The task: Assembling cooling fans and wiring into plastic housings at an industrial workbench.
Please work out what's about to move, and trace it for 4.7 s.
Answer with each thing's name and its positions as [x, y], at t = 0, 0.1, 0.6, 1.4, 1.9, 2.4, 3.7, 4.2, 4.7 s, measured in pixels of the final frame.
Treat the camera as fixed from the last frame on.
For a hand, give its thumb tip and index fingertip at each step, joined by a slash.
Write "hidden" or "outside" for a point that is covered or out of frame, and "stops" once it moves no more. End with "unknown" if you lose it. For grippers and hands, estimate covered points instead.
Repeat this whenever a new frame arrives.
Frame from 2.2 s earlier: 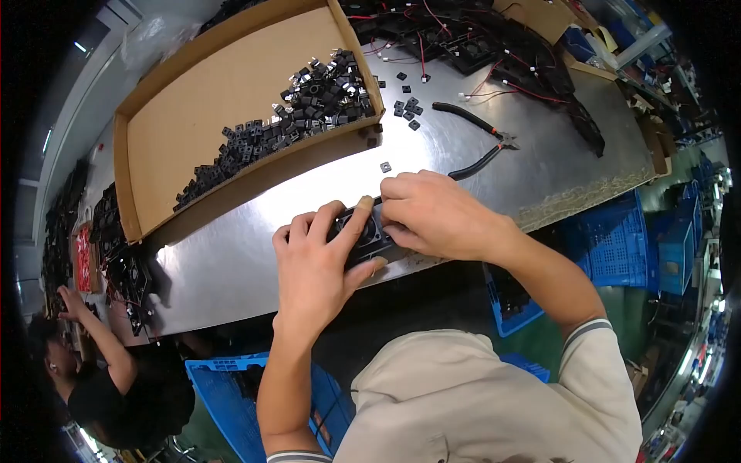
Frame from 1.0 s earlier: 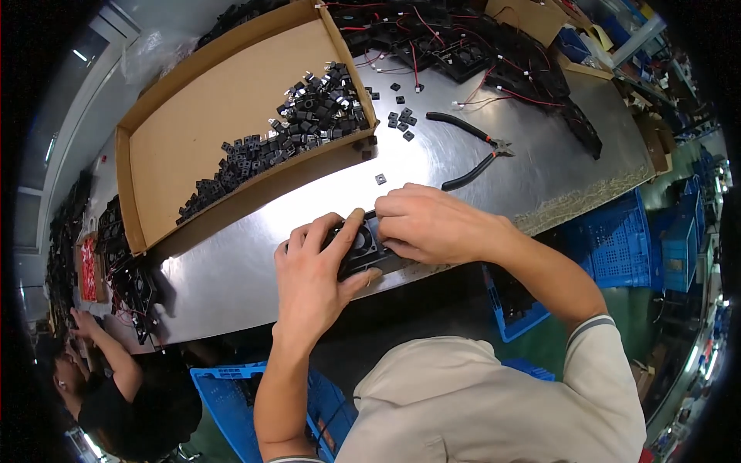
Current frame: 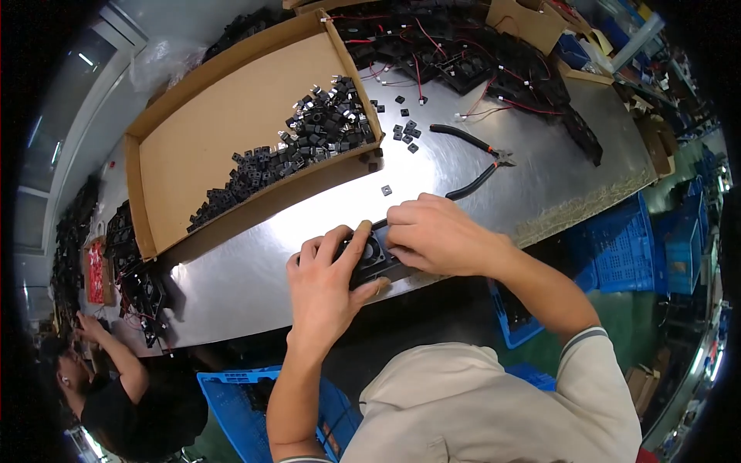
black-handled cutting pliers: [480, 157] [480, 157] [480, 157] [480, 157] [480, 157] [480, 157] [487, 165] [435, 230] [434, 260]
small square plastic cap: [386, 190] [386, 190] [386, 190] [387, 188] [393, 248] [392, 252] hidden hidden hidden
right hand: [399, 252]/[399, 242] [399, 250]/[400, 240] [399, 248]/[400, 237] [400, 186]/[394, 171] [404, 254]/[396, 240] [403, 256]/[400, 246] [457, 185]/[461, 138] [498, 195]/[399, 215] [469, 271]/[394, 251]

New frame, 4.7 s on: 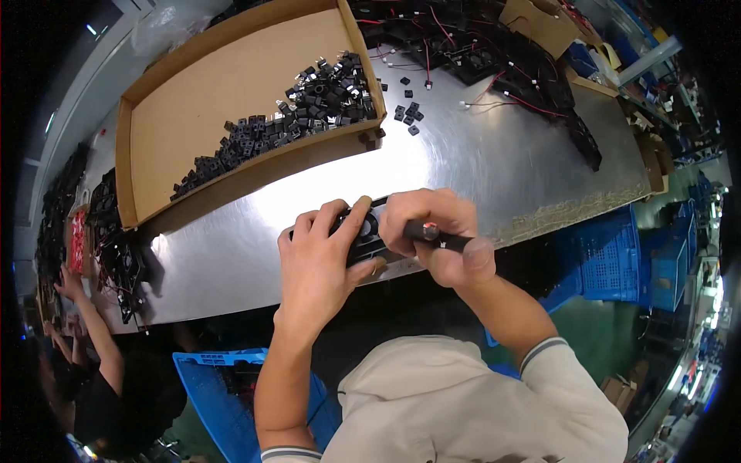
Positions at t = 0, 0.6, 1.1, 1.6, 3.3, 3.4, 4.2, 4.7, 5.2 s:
black-handled cutting pliers: [435, 235] [461, 232] [493, 172] [517, 215] [449, 238] [448, 235] [467, 238] [454, 237] [447, 231]
right hand: [472, 249]/[387, 228] [502, 227]/[389, 217] [474, 187]/[456, 130] [554, 201]/[427, 211] [480, 229]/[379, 217] [476, 225]/[376, 213] [554, 217]/[415, 183] [519, 221]/[392, 189] [523, 215]/[395, 183]

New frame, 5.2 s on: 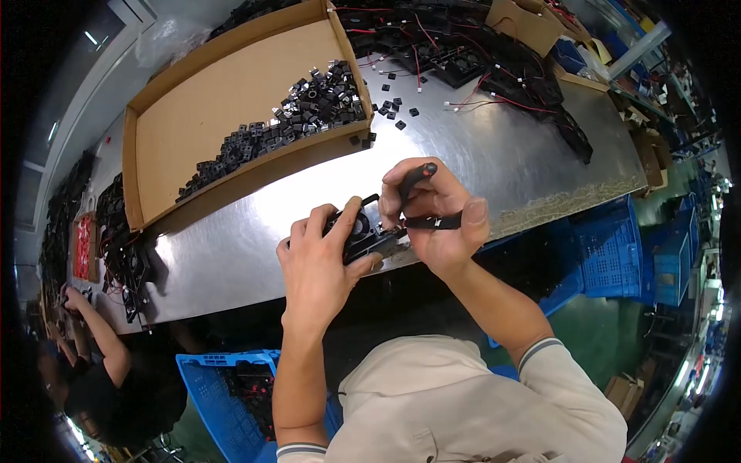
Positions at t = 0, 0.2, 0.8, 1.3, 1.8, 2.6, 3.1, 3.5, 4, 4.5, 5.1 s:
black plastic fan housing with wires: [355, 234] [356, 235] [355, 229] [340, 221] [358, 234] [361, 239] [356, 243] [359, 233] [356, 233] [362, 236] [353, 232]
black-handled cutting pliers: [419, 208] [419, 212] [422, 210] [389, 204] [431, 203] [385, 220] [349, 194] [396, 197] [393, 186] [372, 204] [424, 245]
left hand: [367, 259]/[354, 202] [367, 260]/[354, 203] [363, 258]/[349, 200] [345, 250]/[374, 205] [366, 263]/[356, 203] [366, 264]/[354, 220] [362, 266]/[357, 208] [359, 259]/[379, 205] [366, 263]/[356, 203] [367, 264]/[357, 215] [366, 256]/[350, 202]
right hand: [500, 200]/[384, 179] [499, 202]/[384, 181] [477, 211]/[388, 206] [399, 245]/[351, 259] [528, 190]/[402, 174] [441, 208]/[360, 182] [386, 212]/[353, 212] [458, 212]/[401, 281] [495, 160]/[363, 150] [445, 174]/[352, 174] [521, 291]/[417, 232]

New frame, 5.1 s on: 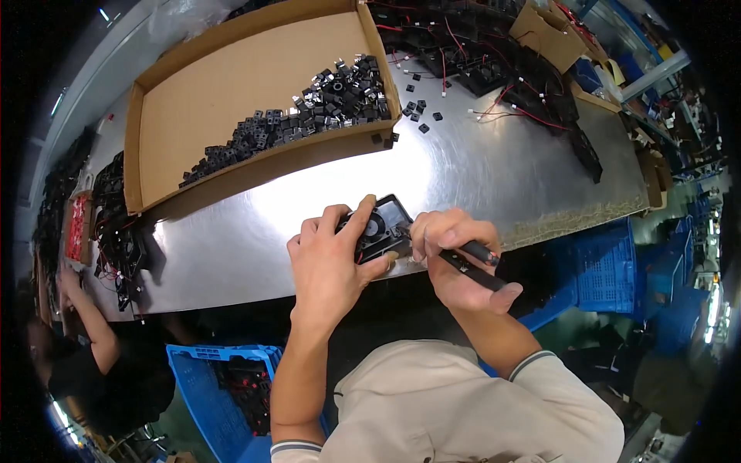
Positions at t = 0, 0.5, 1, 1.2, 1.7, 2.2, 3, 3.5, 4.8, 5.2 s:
black plastic fan housing with wires: [368, 233] [369, 230] [370, 231] [370, 231] [379, 225] [299, 248] hidden hidden hidden hidden
black plastic fan housing with wires: [585, 153] [585, 153] [585, 153] [585, 153] [585, 153] [585, 153] [585, 153] [585, 153] [572, 142] [562, 147]
black-handled cutting pliers: [461, 256] [459, 238] [433, 236] [429, 240] [422, 196] [498, 162] [496, 179] [506, 169] stops
left hand: [379, 258]/[368, 201] [382, 258]/[369, 199] [380, 260]/[370, 200] [381, 262]/[371, 201] [381, 259]/[381, 195] [310, 276]/[289, 220] [154, 145]/[143, 112] outside [465, 383]/[483, 361] [435, 313]/[438, 271]
right hand: [540, 305]/[446, 240] [550, 255]/[439, 193] [528, 253]/[412, 190] [503, 264]/[417, 202] [515, 165]/[416, 164] [525, 157]/[487, 124] [474, 214]/[475, 169] [322, 301]/[292, 357] [585, 156]/[595, 150] [552, 160]/[568, 137]

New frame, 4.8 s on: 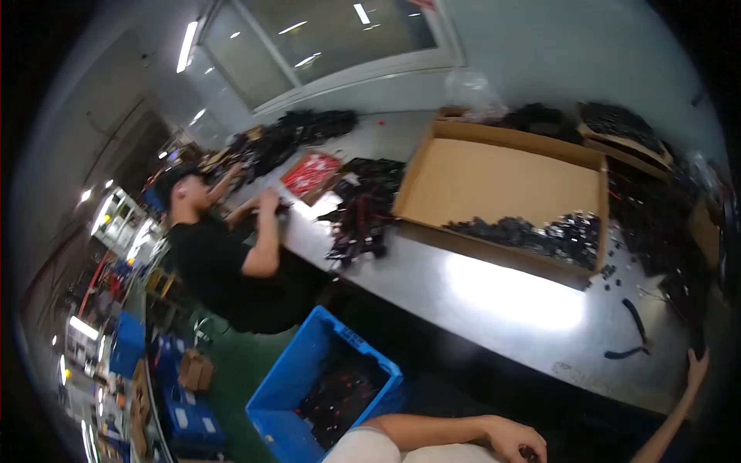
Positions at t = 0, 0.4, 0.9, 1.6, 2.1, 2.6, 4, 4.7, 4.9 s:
black plastic fan housing with wires: [695, 333] [676, 329] [512, 322] [539, 294] [544, 293] [550, 279] [530, 310] [550, 339] [543, 342]
small black socket with metal pins: hidden hidden hidden [573, 223] [581, 231] [593, 277] [564, 326] [563, 339] [554, 338]
left hand: outside [541, 409]/[560, 384] [519, 326]/[518, 302] [510, 395]/[521, 365] [533, 312]/[539, 272] [570, 410]/[580, 391] [510, 347]/[512, 324] [542, 373]/[565, 323] [532, 368]/[557, 310]
right hand: [697, 348]/[707, 344] [664, 335]/[682, 320] [605, 270]/[612, 257] [567, 230]/[568, 222] [575, 229]/[579, 224] [602, 279]/[601, 274] [553, 342]/[555, 327] [550, 360]/[556, 343] [551, 352]/[551, 340]

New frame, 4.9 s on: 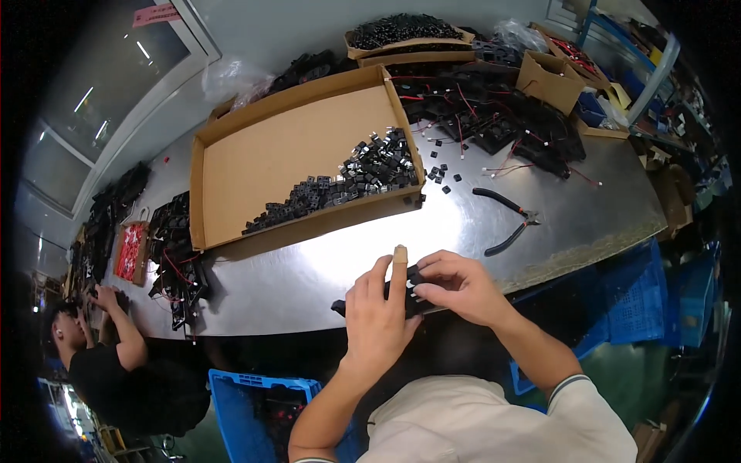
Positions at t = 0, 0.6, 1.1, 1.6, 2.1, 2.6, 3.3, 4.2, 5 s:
black plastic fan housing with wires: [399, 296] [370, 302] [393, 256] [396, 268] [394, 263] [390, 279] [396, 284] [406, 279] [401, 277]
small black socket with metal pins: [417, 278] [417, 264] hidden hidden hidden [429, 268] [411, 272] hidden hidden
left hand: [417, 316]/[400, 250] [354, 291]/[356, 264] [322, 302]/[313, 287] [412, 302]/[425, 251] [462, 396]/[473, 367] [391, 309]/[392, 258] [406, 311]/[387, 264] [407, 303]/[409, 260] [405, 303]/[406, 252]
right hand: [424, 294]/[416, 281] [423, 266]/[412, 252] [429, 259]/[422, 253] [423, 262]/[411, 264] [428, 257]/[418, 259] [438, 271]/[426, 259] [418, 281]/[410, 265] [435, 272]/[425, 259] [428, 275]/[426, 270]

